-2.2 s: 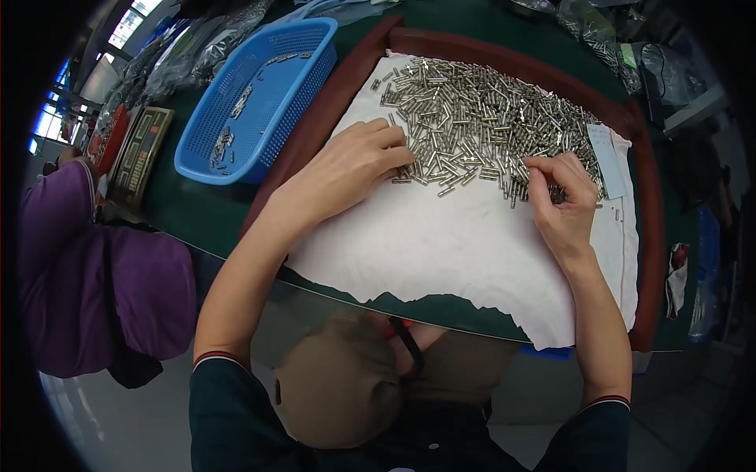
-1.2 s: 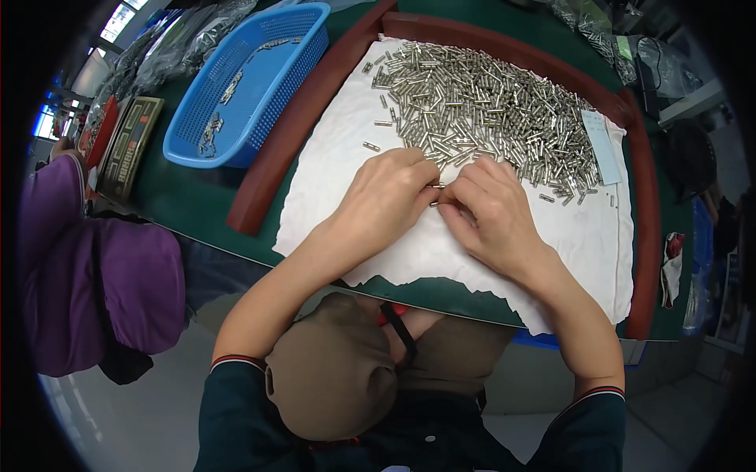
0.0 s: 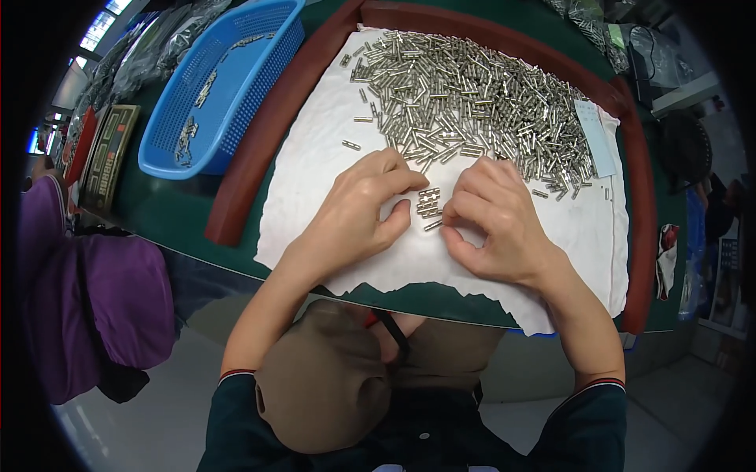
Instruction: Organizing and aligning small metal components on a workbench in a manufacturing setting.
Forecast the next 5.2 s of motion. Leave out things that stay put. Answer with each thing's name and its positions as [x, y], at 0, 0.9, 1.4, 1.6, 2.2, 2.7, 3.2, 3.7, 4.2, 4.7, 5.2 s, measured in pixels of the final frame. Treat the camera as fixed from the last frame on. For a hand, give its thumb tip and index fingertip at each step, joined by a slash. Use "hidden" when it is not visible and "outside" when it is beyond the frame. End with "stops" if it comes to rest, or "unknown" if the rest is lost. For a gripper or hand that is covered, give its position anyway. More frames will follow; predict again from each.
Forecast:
small bunch of silver metal pins: [429, 206] [431, 208] [431, 207] [431, 208] [431, 206] [432, 209] [433, 225] [438, 233] [434, 219] stops
left hand: [396, 204]/[415, 186] [400, 208]/[413, 191] [391, 203]/[403, 186] [396, 206]/[404, 189] [390, 197]/[415, 187] [370, 184]/[390, 177] [366, 172]/[383, 165] [370, 171]/[387, 166] unknown
right hand: [450, 224]/[457, 219] [459, 212]/[461, 205] [429, 227]/[429, 190] [436, 221]/[443, 199] [439, 224]/[469, 225] [416, 289]/[432, 171] [420, 325]/[439, 205] [422, 339]/[457, 210] [412, 325]/[443, 205] [467, 197]/[474, 182] [462, 217]/[464, 218]

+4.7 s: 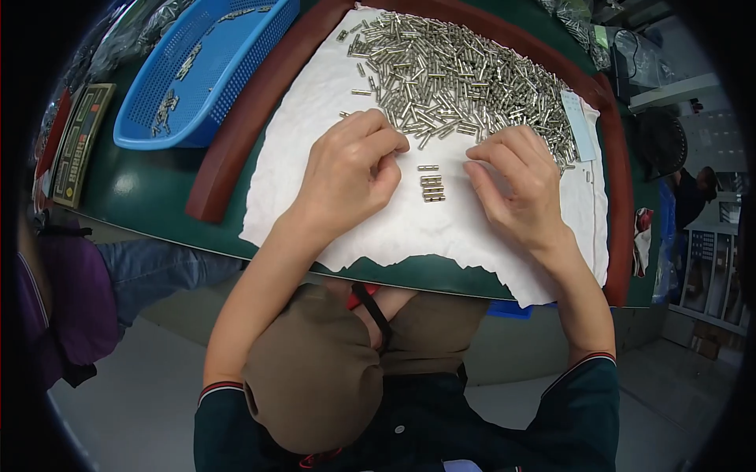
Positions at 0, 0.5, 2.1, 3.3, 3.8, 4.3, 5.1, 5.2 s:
left hand: [376, 155]/[393, 148] [399, 197]/[406, 193] [393, 175]/[392, 175] unknown
right hand: [464, 172]/[472, 158] [457, 192]/[461, 192] [451, 207]/[436, 180] [425, 221]/[435, 163] [428, 221]/[435, 172] [432, 220]/[437, 173] [479, 152]/[478, 148] [478, 151]/[478, 147]

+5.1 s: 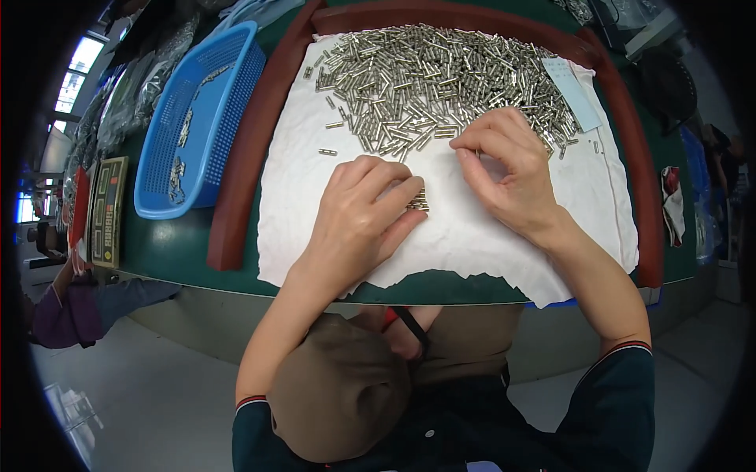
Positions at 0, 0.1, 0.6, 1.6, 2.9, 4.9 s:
small bunch of silver metal pins: [418, 199] [415, 195] [412, 195] hidden hidden [270, 157]
left hand: [412, 217]/[416, 190] [411, 215]/[413, 184] [396, 210]/[402, 184] [401, 199]/[403, 190] [433, 191]/[427, 186] [264, 153]/[294, 165]

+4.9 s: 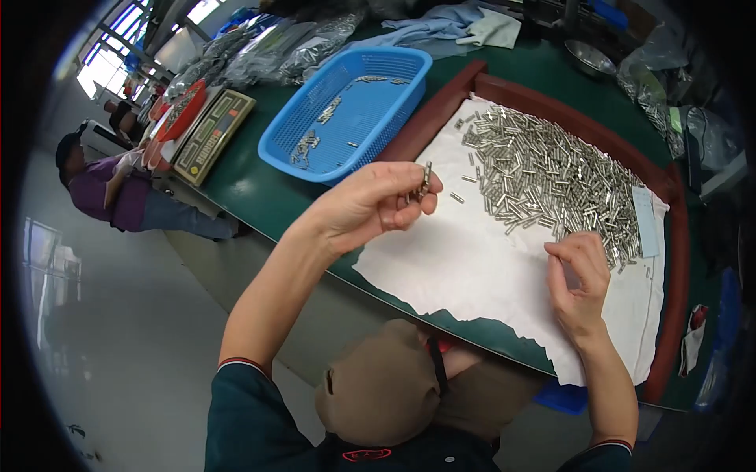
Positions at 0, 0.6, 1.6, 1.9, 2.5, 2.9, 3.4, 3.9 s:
small bunch of silver metal pins: hidden hidden [477, 205] [478, 203] [507, 235] [503, 246] [504, 241] [503, 237]
left hand: [420, 178]/[436, 198] [390, 194]/[399, 183] [468, 210]/[464, 202] [475, 213]/[467, 197] [491, 233]/[497, 220] [484, 245]/[489, 231] [487, 262]/[484, 252] [483, 250]/[477, 242]
right hand: [548, 260]/[544, 252] [547, 251]/[543, 244] [547, 255]/[543, 246] [545, 254]/[540, 246] [520, 249]/[520, 238] [512, 264]/[516, 255] [514, 254]/[521, 243] [512, 259]/[517, 255]

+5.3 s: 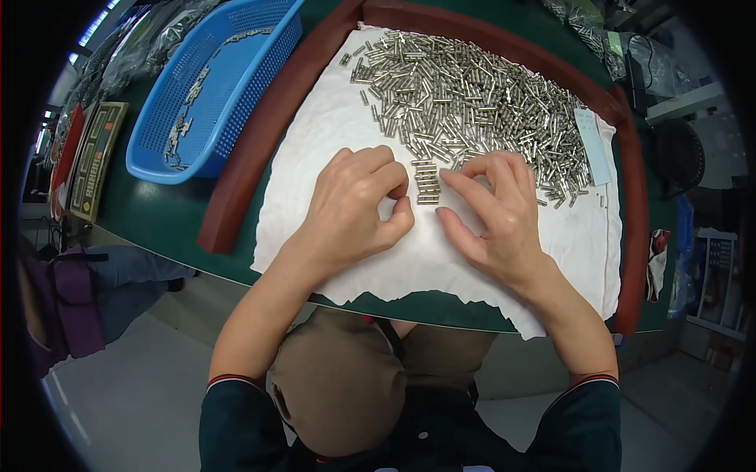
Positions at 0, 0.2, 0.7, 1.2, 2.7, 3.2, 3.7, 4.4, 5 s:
small bunch of silver metal pins: [426, 183] [426, 183] [427, 184] [428, 195] [430, 200] [430, 201] [430, 203] [429, 194] [429, 194]
left hand: [392, 201]/[391, 197] [387, 190]/[392, 183] [399, 189]/[403, 183] [387, 194]/[411, 178] [386, 189]/[413, 176] stops
right hand: [438, 217]/[445, 181] [411, 244]/[443, 152] [401, 260]/[438, 158] [413, 254]/[434, 177] [459, 214]/[443, 187] [466, 216]/[436, 184] [457, 237]/[443, 226] [469, 214]/[446, 191] [465, 220]/[445, 200]

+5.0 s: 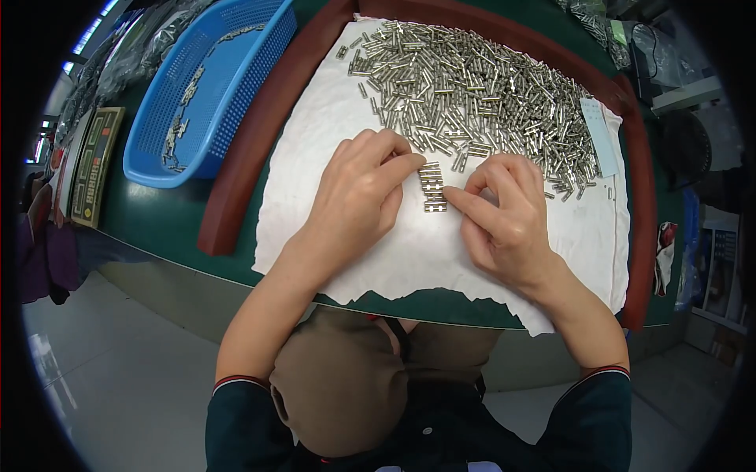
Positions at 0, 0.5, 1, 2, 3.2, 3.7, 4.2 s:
right hand: [470, 214]/[449, 194] [471, 220]/[450, 200] [469, 226]/[443, 202] [468, 215]/[439, 189] [468, 202]/[446, 180] [468, 194]/[435, 159] [471, 200]/[442, 172]

